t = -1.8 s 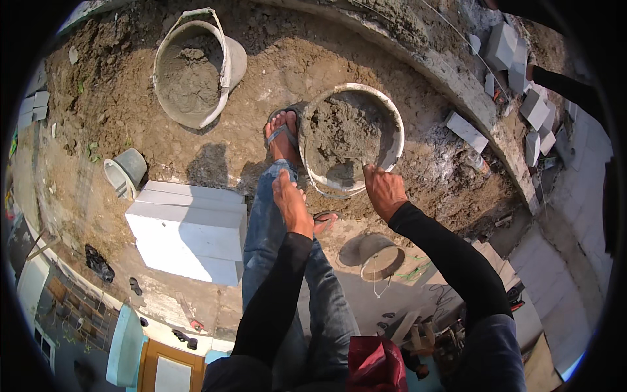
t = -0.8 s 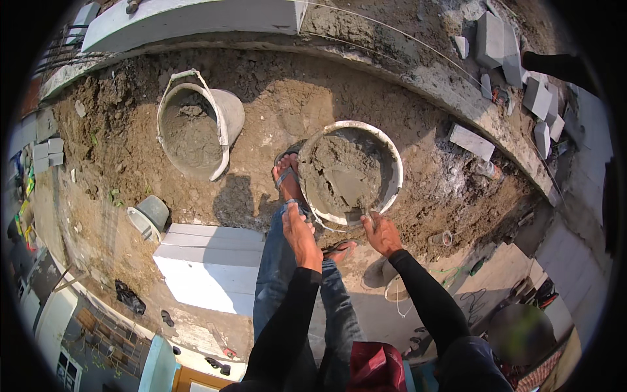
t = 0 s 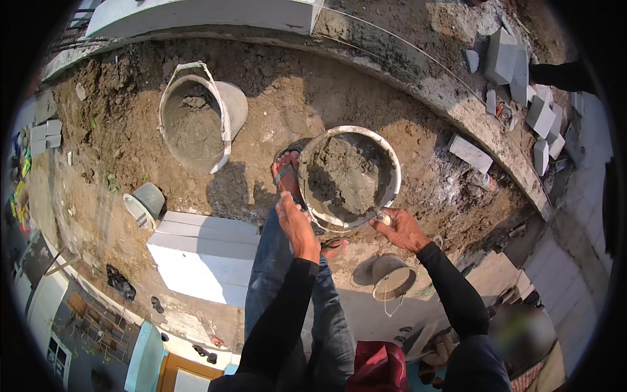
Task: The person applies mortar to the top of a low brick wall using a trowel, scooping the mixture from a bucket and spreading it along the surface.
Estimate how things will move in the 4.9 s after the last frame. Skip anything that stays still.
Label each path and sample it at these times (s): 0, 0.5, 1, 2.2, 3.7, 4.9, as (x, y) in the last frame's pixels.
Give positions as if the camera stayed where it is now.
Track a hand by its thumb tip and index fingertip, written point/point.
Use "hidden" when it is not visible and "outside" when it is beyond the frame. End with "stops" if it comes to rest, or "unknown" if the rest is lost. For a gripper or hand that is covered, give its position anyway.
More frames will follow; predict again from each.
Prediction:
steel trowel with pale handle: (366, 203) (399, 98) (375, 75) (428, 303) (409, 330) (402, 326)
left hand: (282, 196)/(287, 195) (274, 181)/(284, 182) (280, 184)/(290, 183) (273, 310)/(245, 290) (295, 331)/(279, 309) (289, 352)/(266, 329)
right hand: (371, 224)/(381, 216) (425, 108)/(428, 127) (387, 105)/(395, 98) (415, 319)/(419, 313) (400, 335)/(398, 332) (399, 338)/(404, 329)

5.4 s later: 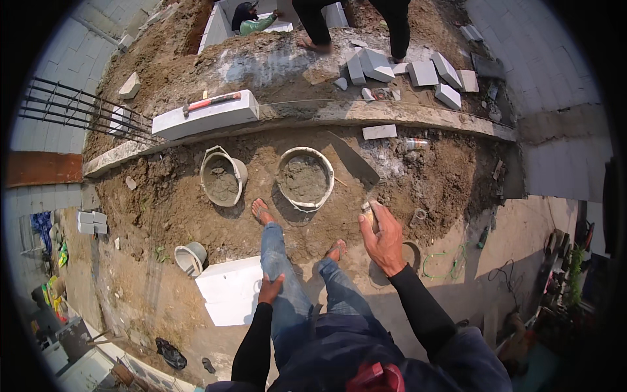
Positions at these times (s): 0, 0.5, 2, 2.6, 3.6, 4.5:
steel trowel with pale handle: (362, 174) (330, 181) (312, 200) (326, 193) (325, 192) (373, 151)
left hand: (284, 276)/(265, 274) (270, 259)/(252, 260) (272, 263)/(255, 261) (268, 266)/(251, 264) (258, 226)/(245, 222) (326, 139)/(325, 147)
right hand: (362, 220)/(371, 207) (331, 198)/(337, 193) (315, 203)/(320, 205) (327, 197)/(337, 198) (332, 200)/(337, 206) (380, 150)/(388, 156)

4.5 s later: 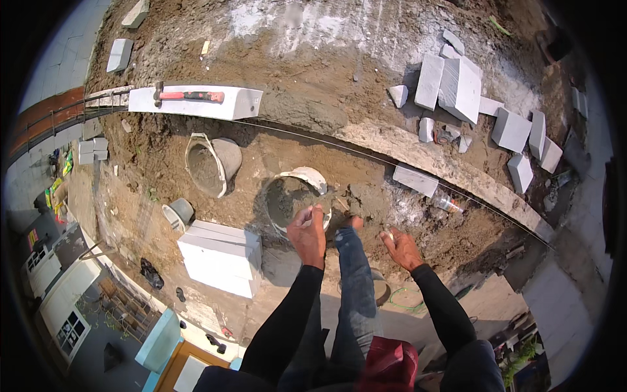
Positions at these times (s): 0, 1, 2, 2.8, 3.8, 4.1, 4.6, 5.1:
steel trowel with pale handle: (377, 225) (383, 170) (353, 186) (349, 235) (343, 258) (343, 260) (396, 313) (364, 345)
off-white mortar bucket with bent rim and handle: (212, 165) (212, 165) (212, 165) (212, 165) (211, 166) (214, 166) (216, 177) (274, 262)
left hand: (315, 207)/(313, 211) (319, 308)/(301, 305) (321, 301)/(303, 289) (258, 253)/(252, 251) (197, 189)/(190, 186) (202, 203)/(193, 205) (209, 217)/(192, 217) (259, 340)/(253, 326)
right hand: (384, 235)/(392, 236) (395, 178)/(402, 182) (365, 216)/(372, 205) (336, 267)/(349, 269) (321, 279)/(325, 285) (321, 280)/(324, 286) (369, 327)/(368, 332) (347, 351)/(344, 355)

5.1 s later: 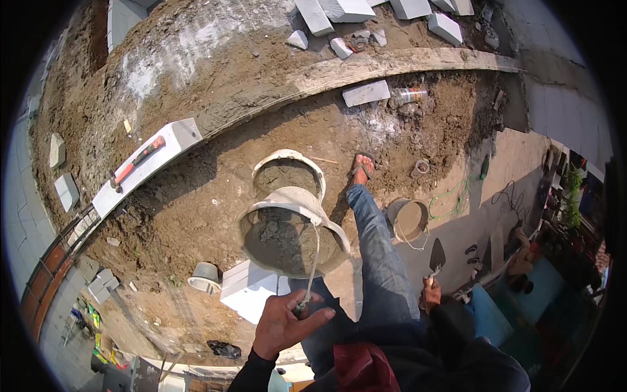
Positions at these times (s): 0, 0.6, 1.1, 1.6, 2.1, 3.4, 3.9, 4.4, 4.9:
steel trowel with pale handle: (436, 261) (455, 256) (449, 249) (436, 271) (444, 268) (479, 258) (499, 234) (505, 241) (501, 220)
off-white mortar bucket with bent rim and handle: (292, 235) (354, 135) (337, 129) stops
left hand: (330, 314)/(316, 306) (369, 164)/(361, 174) (309, 127)/(287, 119) (365, 280)/(335, 257) (374, 273)/(350, 254) (378, 316)/(374, 314) (427, 287)/(416, 282) (414, 289)/(408, 285) (416, 286)/(414, 285)
right hand: (426, 277)/(427, 284) (445, 271)/(445, 277) (441, 268)/(443, 275) (421, 290)/(422, 294) (430, 284)/(431, 287) (472, 270)/(473, 267) (499, 240)/(499, 236) (498, 251)/(498, 249) (496, 232)/(497, 226)

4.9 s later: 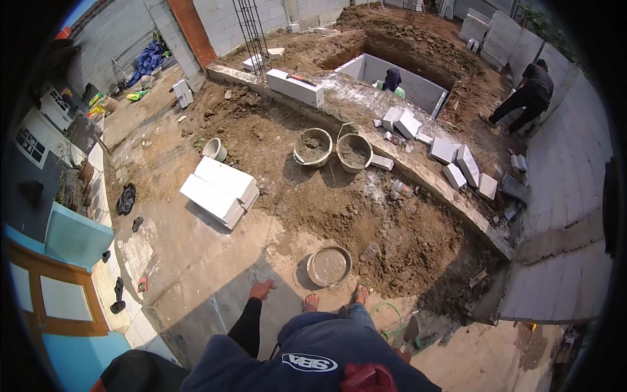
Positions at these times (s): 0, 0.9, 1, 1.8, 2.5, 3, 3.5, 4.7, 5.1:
steel trowel with pale handle: (409, 335) (438, 295) (436, 290) (449, 299) (433, 216) (357, 158) (324, 185) (347, 194) (334, 185)
off-white mortar bucket with bent rim and handle: (354, 152) (354, 152) (354, 152) (354, 152) (354, 152) (354, 152) (354, 152) (292, 206) (286, 219)
left hand: (273, 281)/(271, 287) (297, 303)/(290, 308) (301, 307)/(292, 312) (305, 290)/(298, 292) (292, 248)/(284, 253) (308, 159)/(306, 166) (344, 123)/(333, 114) (301, 209)/(292, 216) (292, 231)/(289, 233)
right hand: (395, 345)/(400, 346) (429, 310)/(431, 312) (427, 304)/(430, 306) (435, 313)/(437, 316) (431, 226)/(431, 235) (359, 166)/(363, 173) (334, 190)/(334, 193) (359, 200)/(360, 201) (341, 192)/(343, 195)

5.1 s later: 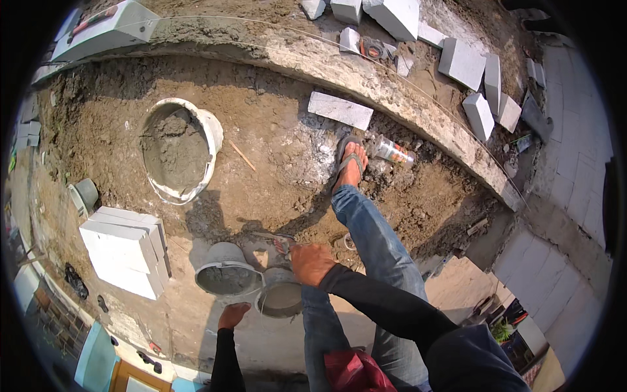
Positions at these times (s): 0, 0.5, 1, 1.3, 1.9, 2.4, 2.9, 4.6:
steel trowel with pale handle: (276, 238) (235, 250) (248, 248) (256, 247) (270, 244) (272, 246) (271, 239) (273, 95)
white mortar bucket with round rim: (180, 150) (180, 150) (180, 150) (180, 150) (180, 150) (180, 150) (180, 150) (263, 132)
left hand: (250, 309)/(248, 306) (378, 11)/outside (361, 59)/(372, 48) (396, 52)/(399, 50) (168, 122)/(150, 125) (160, 194)/(171, 202) (158, 143)/(156, 159) (244, 162)/(230, 151)
right hand: (295, 259)/(300, 256) (251, 277)/(255, 279) (232, 240)/(238, 247) (240, 238)/(246, 244) (286, 272)/(289, 270) (294, 263)/(304, 250) (293, 257)/(293, 247) (303, 101)/(309, 97)

